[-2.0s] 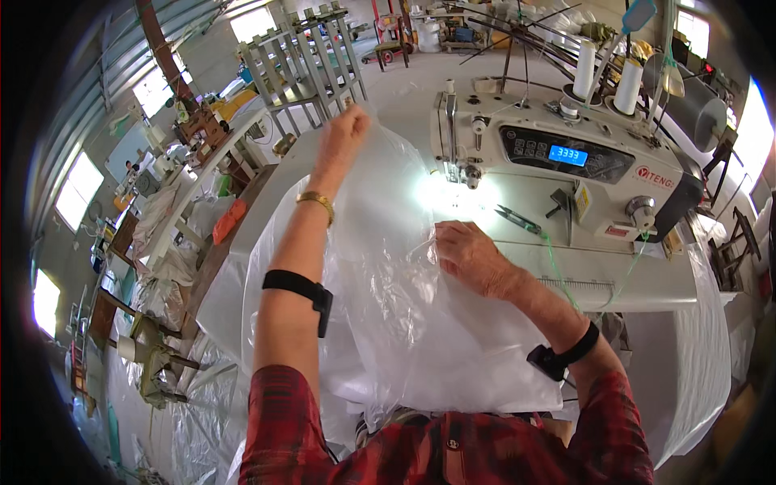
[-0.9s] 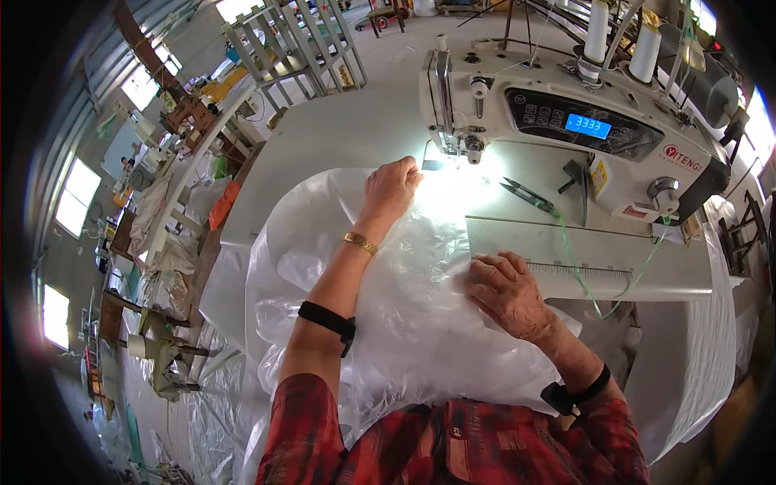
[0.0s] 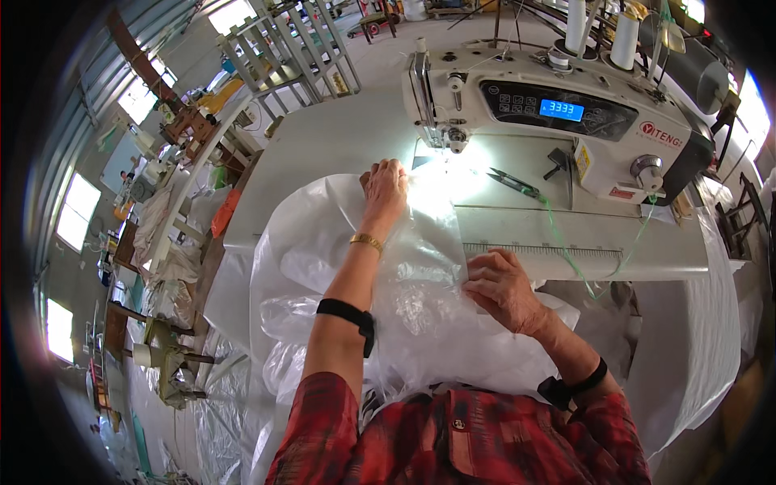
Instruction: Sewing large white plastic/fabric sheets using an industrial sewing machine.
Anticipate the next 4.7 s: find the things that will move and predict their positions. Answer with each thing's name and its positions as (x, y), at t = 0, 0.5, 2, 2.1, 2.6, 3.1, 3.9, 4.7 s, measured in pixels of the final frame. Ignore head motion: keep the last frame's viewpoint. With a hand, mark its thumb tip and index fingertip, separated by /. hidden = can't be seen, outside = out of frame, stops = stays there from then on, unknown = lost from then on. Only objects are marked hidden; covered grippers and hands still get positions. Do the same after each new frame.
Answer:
clear thin plastic sheet: (410, 297) (415, 289) (406, 306) (406, 306) (400, 313) (401, 307) (411, 291) (391, 292)
white woven fabric sheet: (436, 321) (472, 325) (421, 361) (417, 358) (400, 358) (417, 330) (441, 301) (437, 305)
left hand: (404, 175)/(402, 174) (435, 195)/(428, 191) (460, 199)/(433, 208) (457, 193)/(433, 208) (457, 192)/(450, 211) (455, 195)/(446, 201) (440, 176)/(432, 176) (433, 209)/(442, 188)
right hand: (472, 297)/(470, 290) (512, 298)/(515, 281) (462, 219)/(473, 226) (455, 232)/(474, 242) (462, 253)/(464, 205) (480, 227)/(470, 206) (457, 197)/(453, 189) (453, 197)/(455, 189)

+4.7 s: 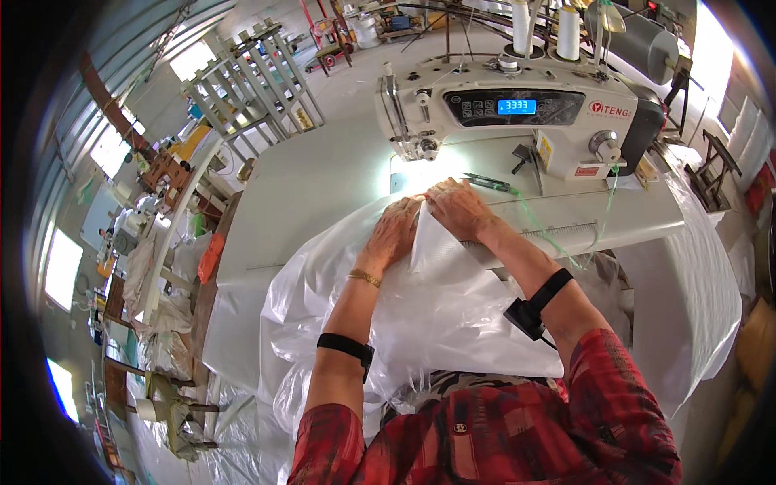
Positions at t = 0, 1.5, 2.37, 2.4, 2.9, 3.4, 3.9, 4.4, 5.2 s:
clear thin plastic sheet: (388, 303) (381, 294) (359, 318) (359, 316) (352, 327) (354, 333) (327, 343) (335, 384) (354, 354)
white woven fabric sheet: (436, 297) (391, 323) stops
left hand: (415, 219)/(421, 199) (394, 317)/(365, 275) (393, 377)/(375, 357) (389, 375)/(377, 360) (398, 372)/(372, 346) (291, 423)/(289, 419) outside outside (323, 440)/(323, 433)
right hand: (432, 205)/(432, 198) (448, 189)/(448, 178) (416, 302)/(421, 319) (415, 305)/(419, 320) (405, 319)/(405, 319) (409, 277)/(411, 296) (443, 257)/(435, 270) (453, 295)/(437, 295) (429, 381)/(423, 387)

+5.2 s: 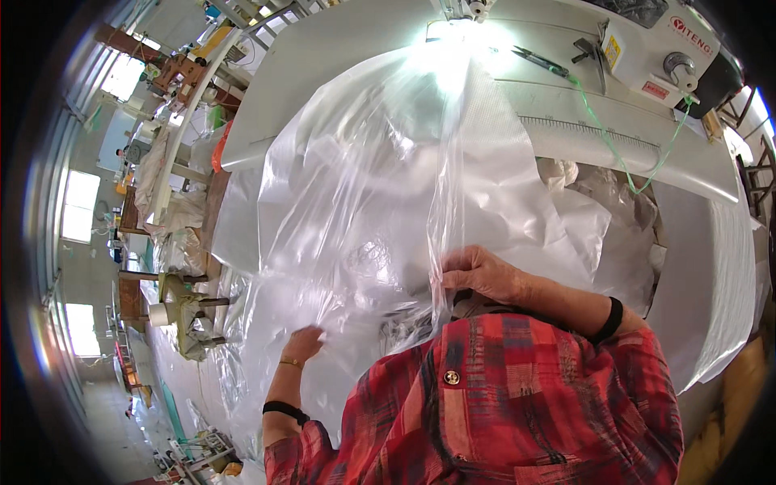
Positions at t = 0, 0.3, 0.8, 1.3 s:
clear thin plastic sheet: (358, 236) (360, 249) (352, 216) (347, 226)
left hand: (320, 336)/(321, 328) (326, 302)/(327, 288) (421, 239)/(422, 239) (439, 253)/(438, 252)
right hand: (441, 281)/(433, 287) (437, 280)/(432, 286) (502, 212)/(500, 201) (510, 205)/(514, 199)

